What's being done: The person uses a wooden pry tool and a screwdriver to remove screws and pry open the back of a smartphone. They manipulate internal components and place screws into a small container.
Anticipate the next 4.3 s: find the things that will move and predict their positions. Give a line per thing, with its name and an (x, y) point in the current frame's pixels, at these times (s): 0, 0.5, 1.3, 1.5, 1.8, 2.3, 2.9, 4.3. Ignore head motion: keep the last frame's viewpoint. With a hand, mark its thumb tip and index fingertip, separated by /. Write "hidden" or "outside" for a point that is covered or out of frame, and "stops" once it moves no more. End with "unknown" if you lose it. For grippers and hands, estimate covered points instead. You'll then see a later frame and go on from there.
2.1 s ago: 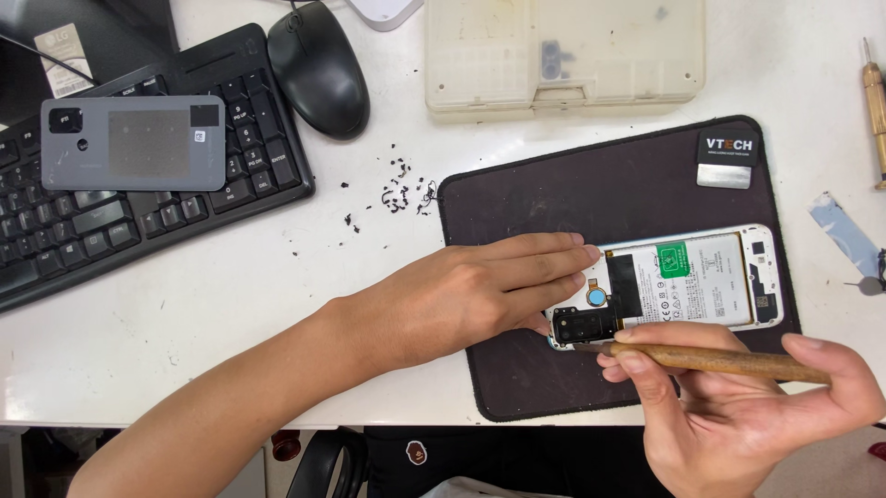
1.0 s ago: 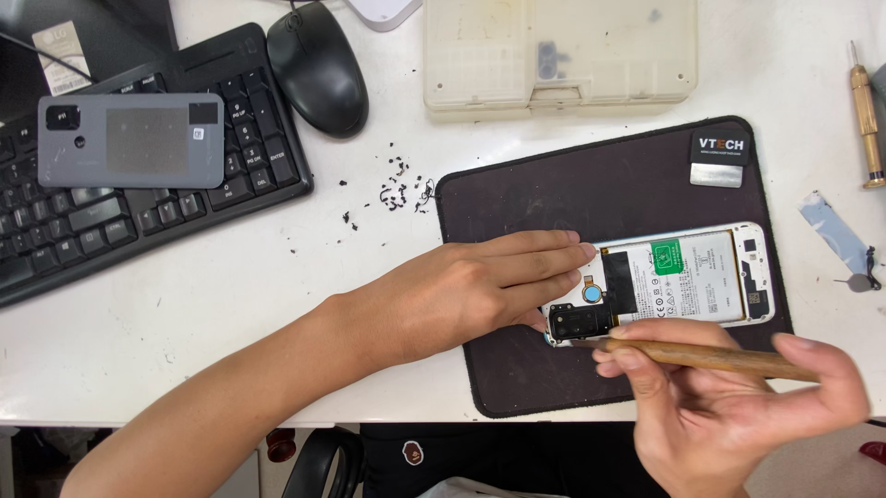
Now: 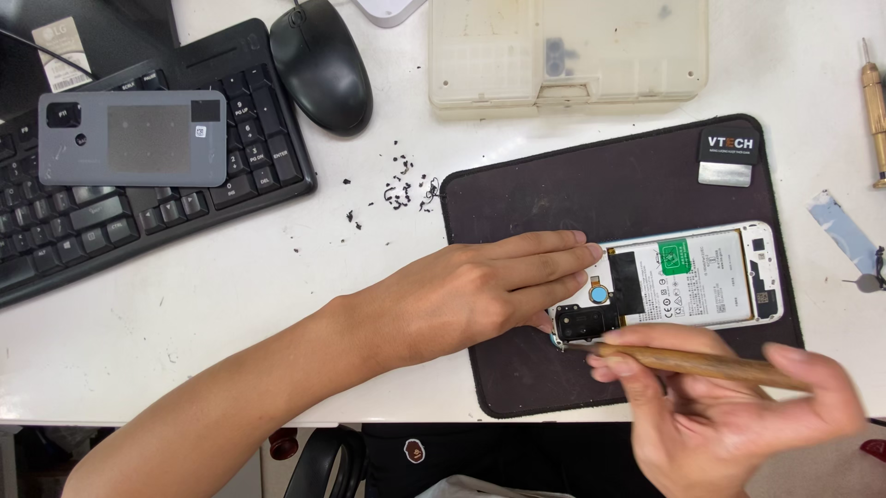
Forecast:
opened white smartphone: (663, 285) (665, 288) (661, 285) (663, 288) (663, 287) (662, 288) (662, 285) (680, 243)
wooden-handled pry tool: (691, 364) (681, 356) (688, 370) (684, 372) (688, 376) (676, 385) (673, 385) (778, 354)
left hand: (543, 323)/(585, 278) (547, 320)/(589, 277) (544, 325)/(586, 277) (547, 326)/(586, 277) (545, 327)/(586, 278) (545, 327)/(586, 278) (547, 326)/(585, 280) (594, 340)/(576, 300)
right hand: (626, 337)/(743, 336) (618, 346)/(728, 342) (622, 340)/(745, 343) (620, 335)/(741, 341) (618, 340)/(745, 348) (604, 343)/(736, 348) (685, 387)/(614, 360) (712, 339)/(868, 337)

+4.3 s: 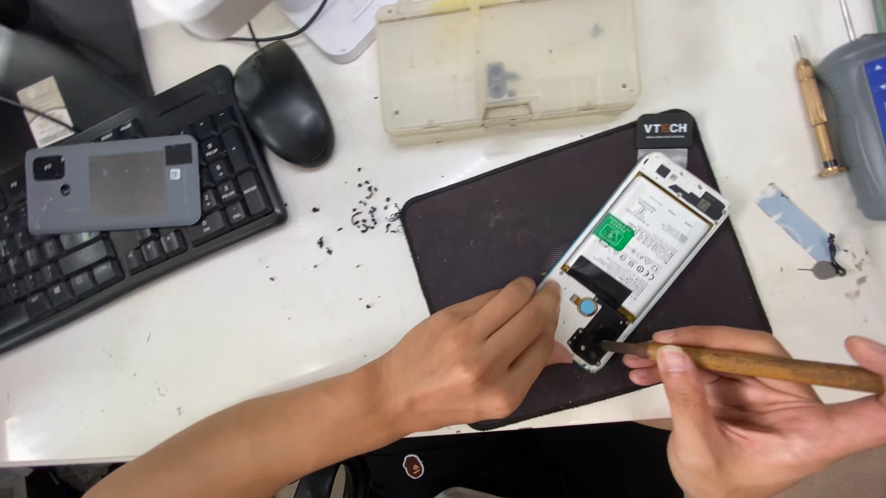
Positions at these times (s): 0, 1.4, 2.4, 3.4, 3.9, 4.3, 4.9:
opened white smartphone: (637, 261) (563, 234) (557, 235) stops
wooden-handled pry tool: (745, 364) (747, 307) (721, 302) (736, 329) (735, 332) (737, 330) (721, 325)
left hand: (563, 359)/(543, 321) (538, 367)/(587, 296) (539, 364)/(589, 303) (540, 359)/(591, 297) (542, 361)/(593, 299) (542, 366)/(590, 301) (541, 367)/(589, 305)
right hand: (684, 351)/(826, 344) (682, 309)/(805, 242) (673, 304)/(769, 249) (676, 314)/(804, 274) (677, 318)/(802, 275) (678, 315)/(808, 275) (662, 313)/(782, 267)

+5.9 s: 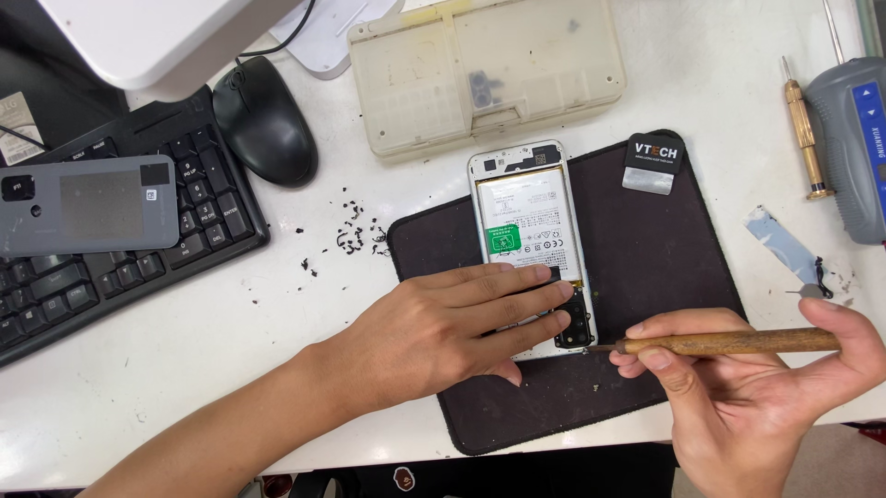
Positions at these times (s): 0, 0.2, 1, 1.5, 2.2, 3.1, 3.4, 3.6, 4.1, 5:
wooden-handled pry tool: (714, 343) (705, 348) (716, 339) (714, 339) (706, 341) (713, 377) (712, 375) (711, 377) (708, 373) (703, 367)
right hand: (658, 332)/(782, 291) (644, 334)/(754, 307) (655, 325)/(774, 291) (654, 327)/(770, 295) (643, 328)/(759, 300) (656, 337)/(782, 339) (655, 337)/(778, 332) (654, 337)/(776, 336) (655, 340)/(776, 339) (644, 339)/(761, 324)

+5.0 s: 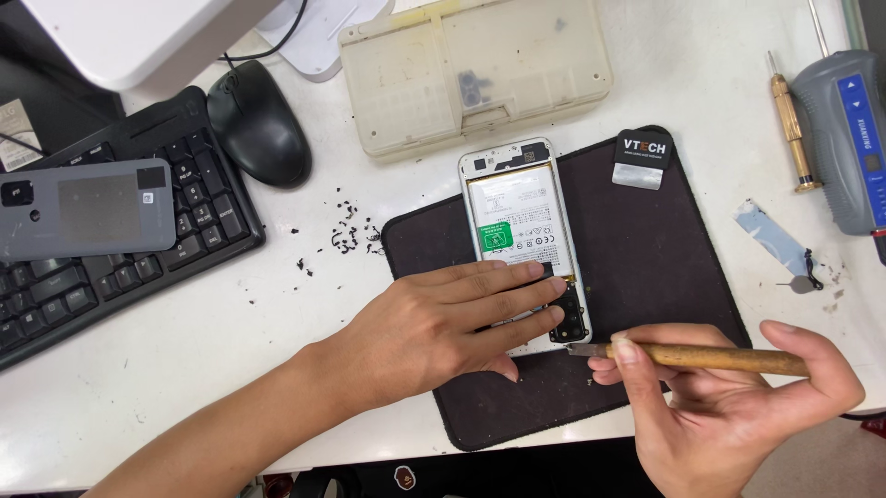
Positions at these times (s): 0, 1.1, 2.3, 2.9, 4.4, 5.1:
opened white smartphone: (525, 246) (520, 245) (518, 241) (543, 230) (521, 219) (580, 314)
wooden-handled pry tool: (691, 357) (678, 348) (712, 334) (754, 351) (850, 332) (788, 195)
gold precision screwdriver: (790, 122) (790, 122) (790, 122) (790, 122) (790, 122) (798, 84)
left hand: (512, 380)/(557, 314) (509, 378)/(554, 315) (512, 357)/(545, 302) (664, 482)/(546, 366) (578, 351)/(472, 237) (532, 282)/(528, 165)
right hand: (633, 331)/(747, 313) (624, 333)/(734, 305) (658, 317)/(783, 283) (701, 339)/(830, 307) (786, 320)/outside (848, 142)/(885, 145)

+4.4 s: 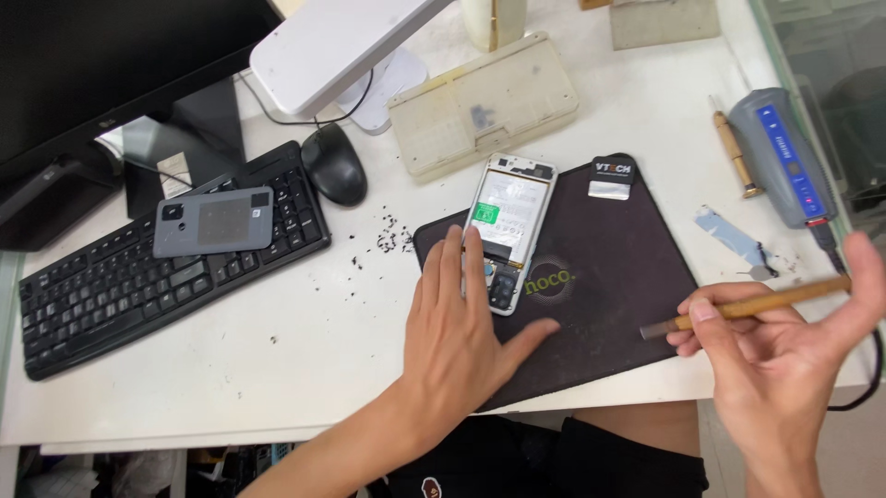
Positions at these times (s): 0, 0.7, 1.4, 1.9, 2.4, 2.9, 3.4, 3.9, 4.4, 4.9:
opened white smartphone: (504, 232) (550, 304) (550, 304) (550, 304) (550, 304) (546, 301) (548, 310) (553, 307) (548, 305) (541, 303)
wooden-handled pry tool: (748, 307) (696, 210) stops
gold precision screwdriver: (732, 148) (717, 139) (738, 127) (717, 109) (538, 221) (535, 244) hidden hidden hidden (502, 275)
translucent plastic box with hinged lid: (483, 107) (483, 107) (494, 112) (502, 130) (496, 126) stops
left hand: (545, 327)/(463, 238) (506, 271)/(498, 185) (451, 169)/(444, 132) (395, 68)/(401, 64) (455, 364)/(443, 254) (459, 360)/(447, 264) (462, 366)/(455, 272) (465, 360)/(454, 263) (466, 368)/(453, 269) (465, 308)/(456, 260)
right hand: (703, 302)/(838, 237) (728, 171)/(757, 173) (738, 154)/(767, 160) (768, 92)/(746, 108) (485, 227)/(503, 171) (483, 253)/(493, 186) (468, 297)/(492, 278) (490, 280)/(444, 241) (482, 272)/(423, 224) (465, 292)/(422, 207)

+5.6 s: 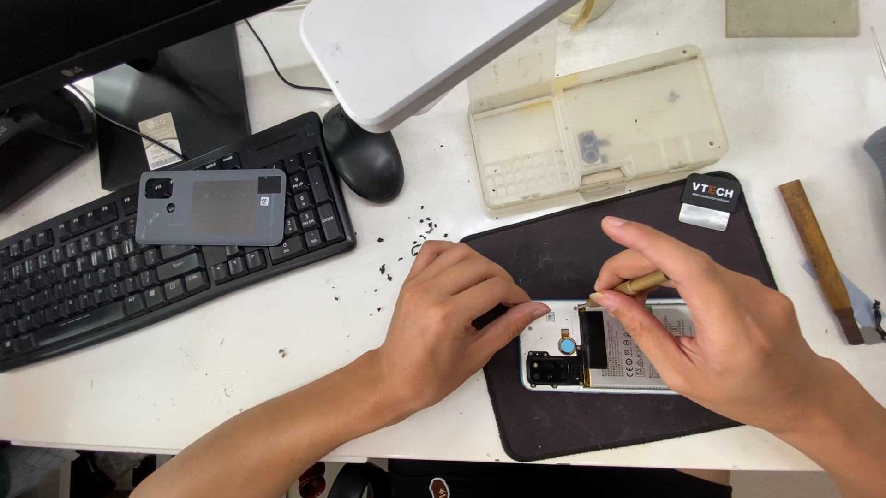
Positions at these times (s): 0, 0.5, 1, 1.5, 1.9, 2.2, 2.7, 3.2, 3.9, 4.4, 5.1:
opened white smartphone: (623, 346) (622, 349) (620, 344) (620, 343) (619, 343) (616, 339) (598, 335) (607, 326) (630, 330) (630, 330) (623, 335)
gold precision screwdriver: (633, 286) hidden hidden hidden hidden (633, 289) (626, 288) (598, 294) (565, 301) hidden hidden
left hand: (538, 318)/(519, 310) (535, 316)/(516, 314) (534, 326)/(521, 317) (536, 328)/(521, 321) (535, 325)/(530, 312) (540, 328)/(542, 312) (542, 317)/(542, 302) (528, 293)/(530, 279) (516, 312)/(518, 302) (506, 319)/(505, 307) (511, 315)/(501, 304)
right hand: (610, 302)/(617, 225) (573, 344)/(596, 324) (603, 326)/(551, 270) (608, 331)/(550, 259) (591, 339)/(562, 253) (602, 322)/(600, 214) (581, 311)/(610, 218) (583, 303)/(634, 228) (549, 318)/(548, 250) (559, 342)/(539, 327) (548, 341)/(520, 265)

